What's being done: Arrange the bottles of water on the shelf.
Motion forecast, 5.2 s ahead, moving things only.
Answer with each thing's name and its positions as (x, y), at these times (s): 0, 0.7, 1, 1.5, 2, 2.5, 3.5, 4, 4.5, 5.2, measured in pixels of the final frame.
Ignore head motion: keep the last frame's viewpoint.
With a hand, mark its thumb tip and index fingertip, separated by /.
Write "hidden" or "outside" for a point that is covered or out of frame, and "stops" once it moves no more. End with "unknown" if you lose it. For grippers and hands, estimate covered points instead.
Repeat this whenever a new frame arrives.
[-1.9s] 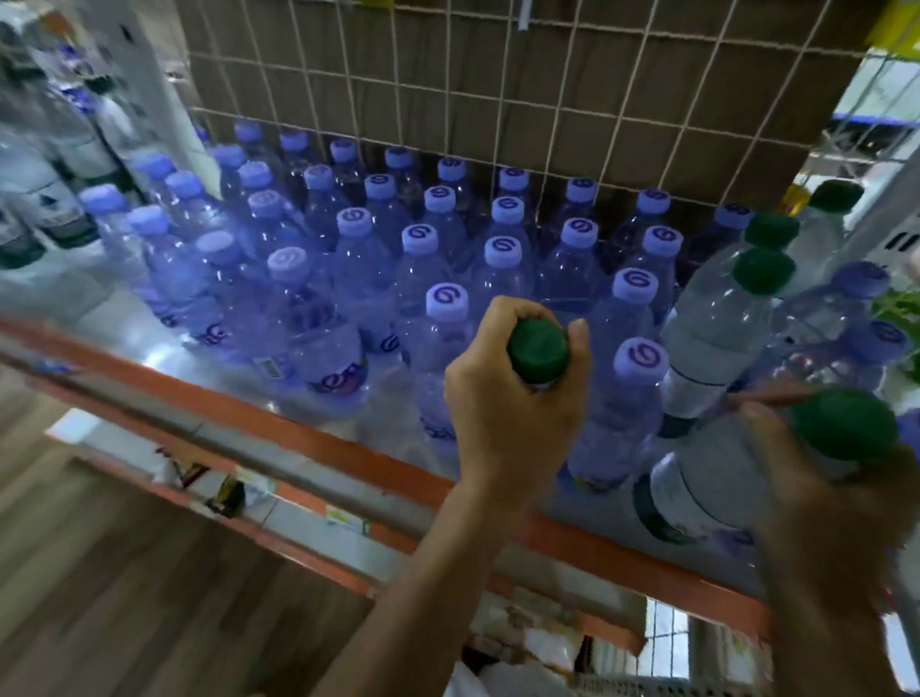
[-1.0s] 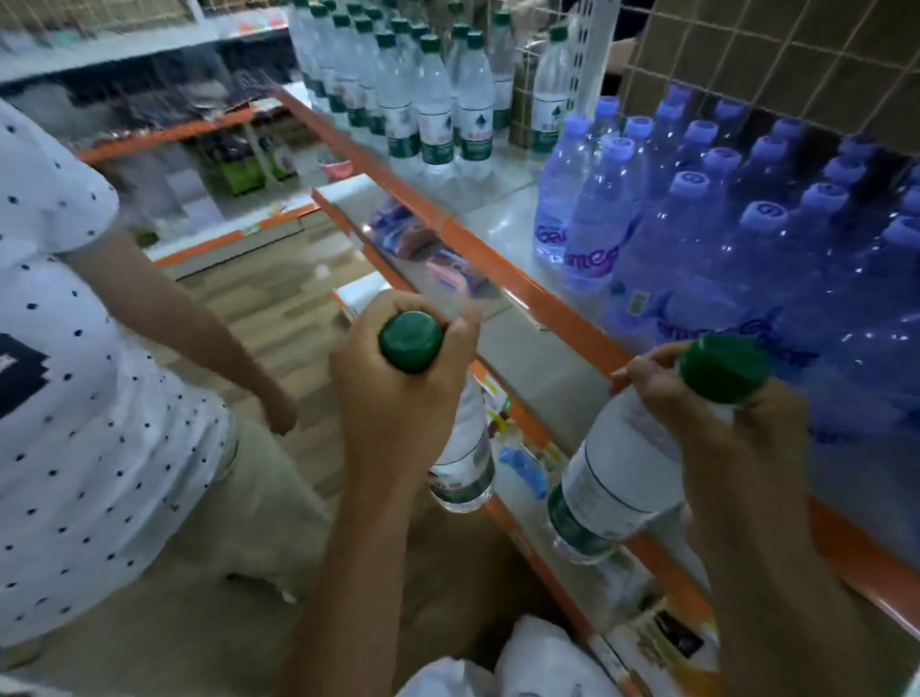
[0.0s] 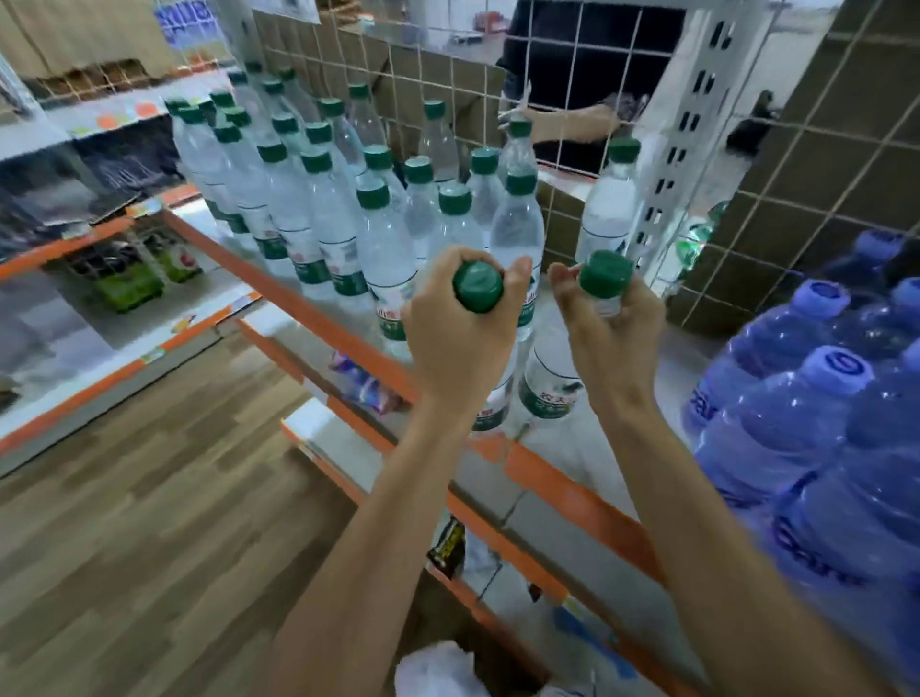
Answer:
green-capped water bottle: (486, 352) (482, 323) stops
green-capped water bottle: (568, 342) (555, 300) (544, 309) stops
green-capped water bottle: hidden hidden hidden hidden hidden outside hidden outside (663, 58) (553, 207)
green-capped water bottle: hidden hidden hidden hidden hidden hidden hidden hidden (814, 6) (592, 248)
left hand: (521, 252)/(494, 276) (525, 208)/(521, 189) (782, 170)/(796, 163) unknown
right hand: (553, 260)/(563, 278) (529, 260)/(566, 227) (722, 266)/(773, 197) unknown

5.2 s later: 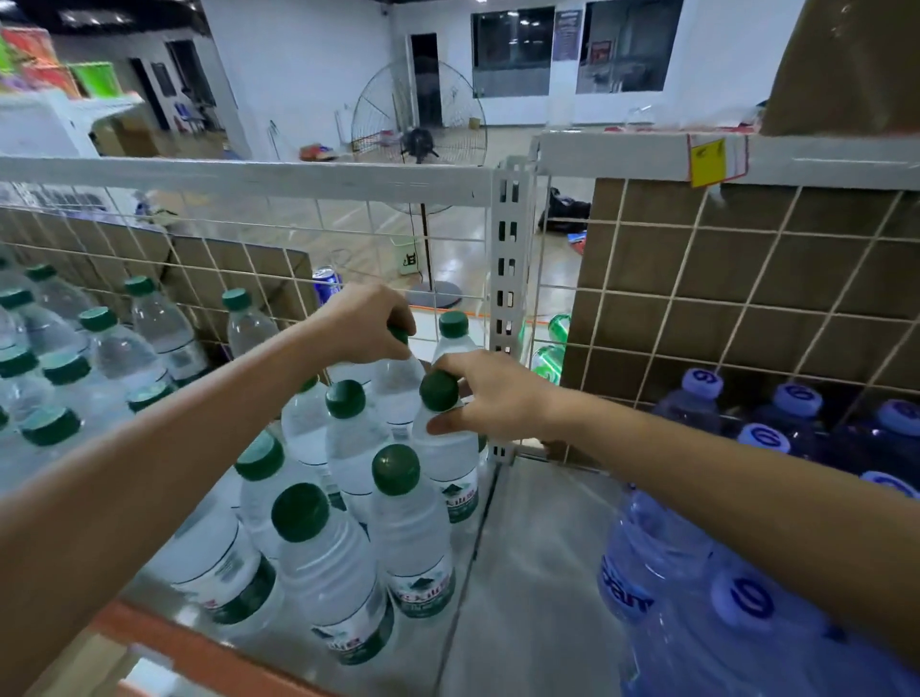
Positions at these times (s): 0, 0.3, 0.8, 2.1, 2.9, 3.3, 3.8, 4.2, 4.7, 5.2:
green-capped water bottle: hidden hidden hidden outside outside hidden (250, 443) (158, 231) (240, 373) (251, 392)
left hand: (408, 350)/(412, 328) (428, 339)/(439, 318) (819, 313)/(828, 291) outside outside outside (376, 482)/(152, 399) (204, 433)/(137, 395) (201, 429)/(176, 375) (187, 412)/(171, 387)
right hand: (419, 427)/(424, 390) (426, 409)/(438, 361) (803, 343)/(805, 319) outside unknown

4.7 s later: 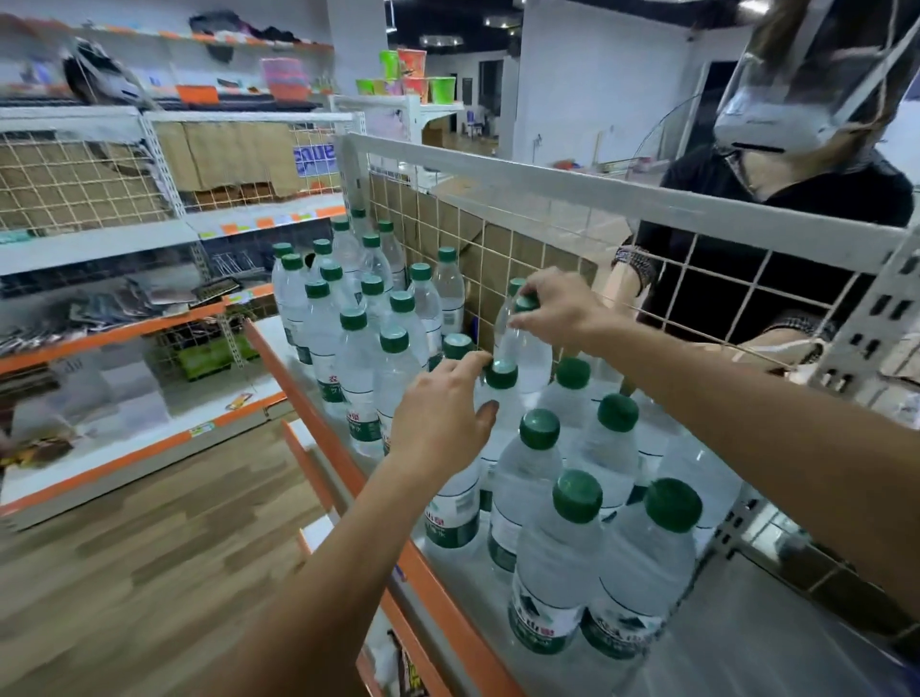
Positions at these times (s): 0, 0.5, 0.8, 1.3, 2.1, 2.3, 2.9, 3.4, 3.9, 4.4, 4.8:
left hand: (494, 386)/(488, 337) (494, 370)/(483, 344) (540, 330)/(540, 300) unknown
right hand: (508, 323)/(516, 317) (514, 351)/(503, 324) (564, 340)/(557, 314) unknown

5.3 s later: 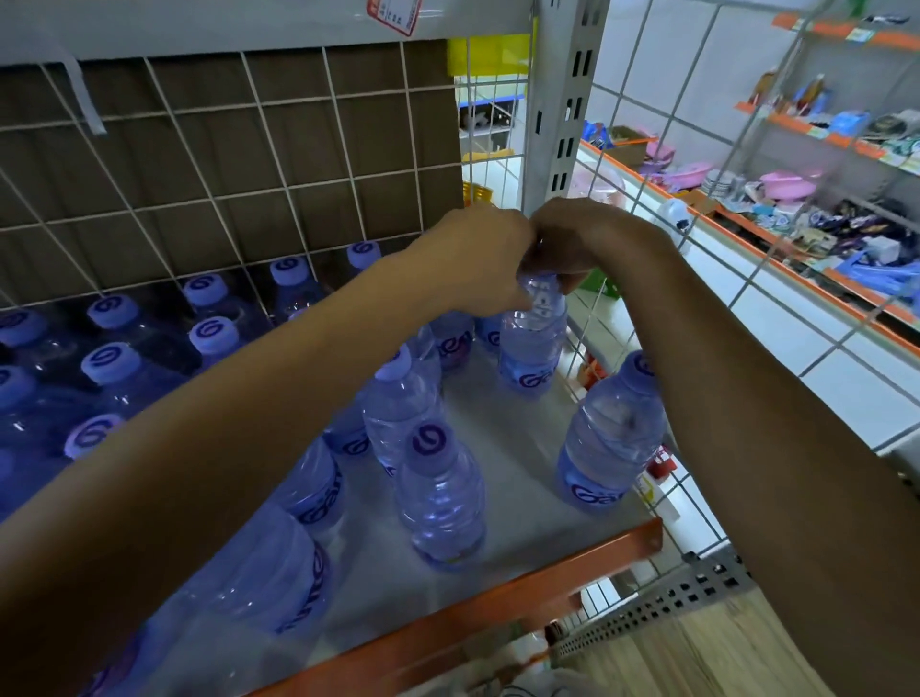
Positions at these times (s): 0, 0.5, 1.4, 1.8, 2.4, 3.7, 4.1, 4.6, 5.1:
blue-capped water bottle: (532, 331) (553, 337) (553, 337) (553, 337) (553, 337) (553, 337) (553, 337) (553, 337) hidden
blue-capped water bottle: (611, 434) (619, 431) (571, 367) (571, 371) (567, 391) stops
blue-capped water bottle: (450, 335) (450, 335) (450, 335) (450, 335) (445, 297) (462, 263) stops
blue-capped water bottle: (420, 352) (420, 352) (420, 352) (420, 352) (420, 352) (480, 356) (473, 348) (465, 342) (465, 342)
blue-capped water bottle: (398, 407) (398, 407) (398, 407) (398, 407) (398, 407) (398, 407) (398, 407) (398, 407) (480, 395)
left hand: (537, 288)/(516, 258) (582, 430)/(586, 389) (575, 435)/(536, 392) (576, 438)/(527, 399) (560, 509)/(555, 462) (517, 421)/(440, 405) (516, 425)/(450, 398) (535, 437)/(470, 412) (551, 478)/(556, 488)
right hand: (513, 272)/(533, 265) (605, 399)/(597, 369) (565, 315)/(558, 287) (536, 298)/(547, 256) (433, 268)/(428, 247) (452, 289)/(474, 280) (445, 287)/(450, 275) (375, 370)/(340, 334) (465, 362)/(432, 333)

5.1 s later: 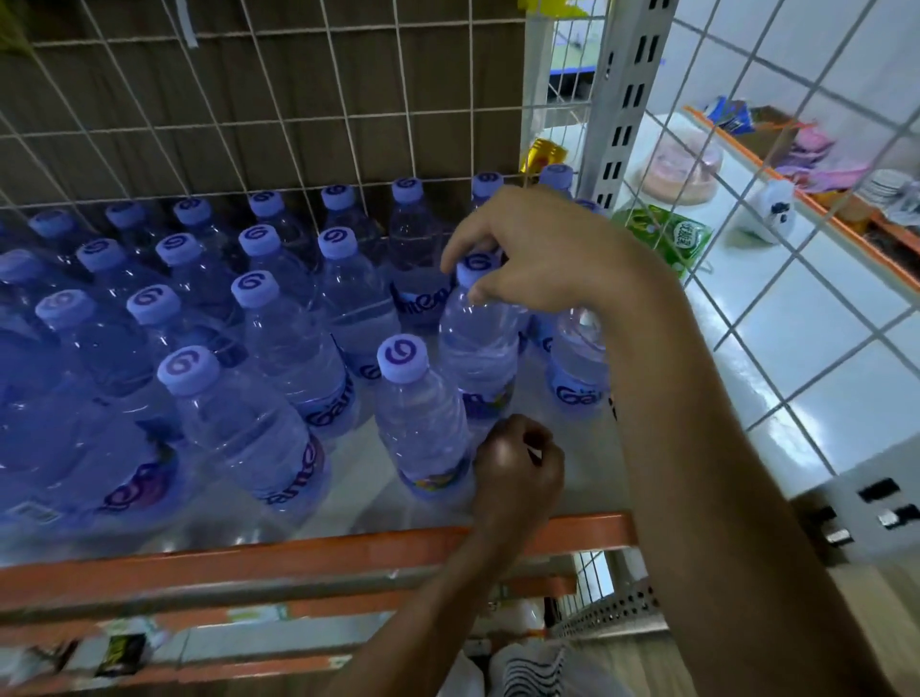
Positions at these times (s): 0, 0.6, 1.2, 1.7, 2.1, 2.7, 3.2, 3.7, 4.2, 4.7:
blue-capped water bottle: (479, 338) (512, 341) (511, 358) stops
blue-capped water bottle: (421, 417) (421, 417) (421, 417) (422, 413) (422, 408) (429, 380) (439, 316) (426, 293) (434, 295) (437, 301)
blue-capped water bottle: (415, 251) (415, 251) (415, 251) (415, 251) (415, 251) (413, 249) (399, 233) (396, 220) (393, 206) (368, 195)
left hand: (547, 443)/(542, 448) (538, 426)/(505, 382) (528, 471)/(516, 411) (435, 483)/(397, 457) (433, 476)/(414, 416) (435, 438)/(419, 398) (445, 370)/(414, 340) (448, 361)/(423, 372) (435, 353)/(418, 356) (426, 378)/(409, 385)
right hand: (460, 296)/(436, 264) (518, 282)/(478, 283) (464, 278)/(430, 233) (380, 307)/(347, 272) (427, 239)/(409, 221) (395, 214)/(397, 192) (369, 182)/(370, 171) (393, 243)/(388, 235) (409, 213)/(401, 185) (350, 179)/(359, 156)

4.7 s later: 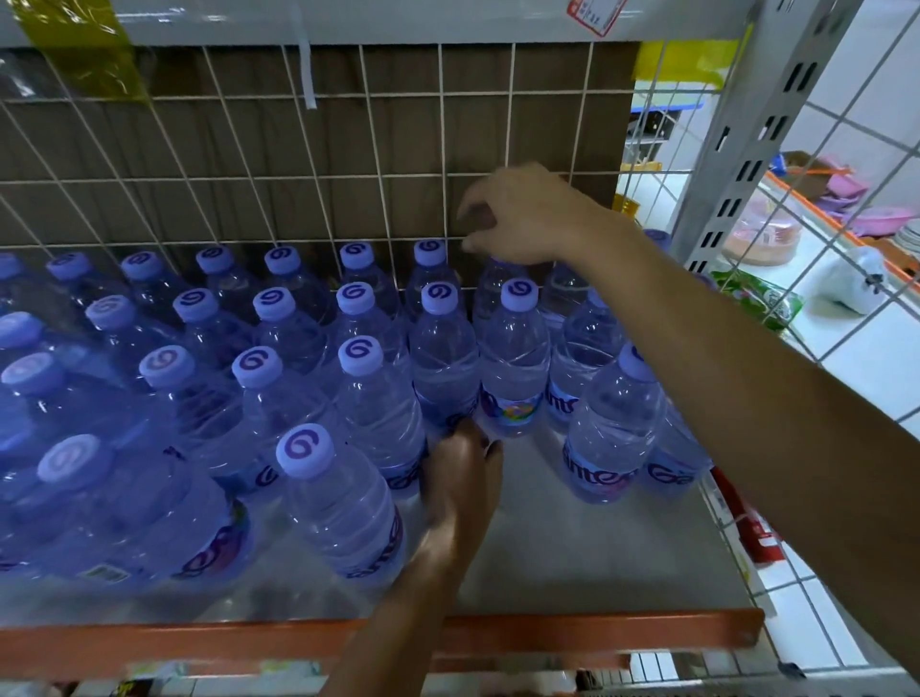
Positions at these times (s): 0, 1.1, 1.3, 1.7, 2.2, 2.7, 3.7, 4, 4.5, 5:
blue-capped water bottle: (513, 358) (511, 373) (500, 382) stops
blue-capped water bottle: (444, 359) (444, 359) (447, 371) (488, 421) (531, 418) stops
blue-capped water bottle: (431, 270) (431, 270) (431, 270) (431, 270) (431, 270) (431, 270) (428, 320) (436, 317) (438, 320) (449, 360)
blue-capped water bottle: (342, 506) (342, 506) (342, 506) (342, 506) (342, 506) (342, 506) (343, 488) (332, 483) (329, 490) (329, 490)
left hand: (499, 438)/(479, 443) (488, 454)/(422, 409) (486, 466)/(442, 425) (501, 492)/(446, 452) (522, 484)/(497, 433) (462, 565)/(450, 578) (389, 554)/(321, 491) (377, 543)/(311, 490) (368, 560)/(336, 551) (466, 522)/(381, 481)
right hand: (456, 243)/(460, 217) (464, 331)/(466, 283) (412, 353)/(426, 310) (450, 393)/(485, 362) (491, 388)/(541, 360) (358, 416)/(348, 351) (426, 285)/(409, 243) (437, 257)/(415, 245) (431, 257)/(418, 246) (360, 399)/(320, 351)

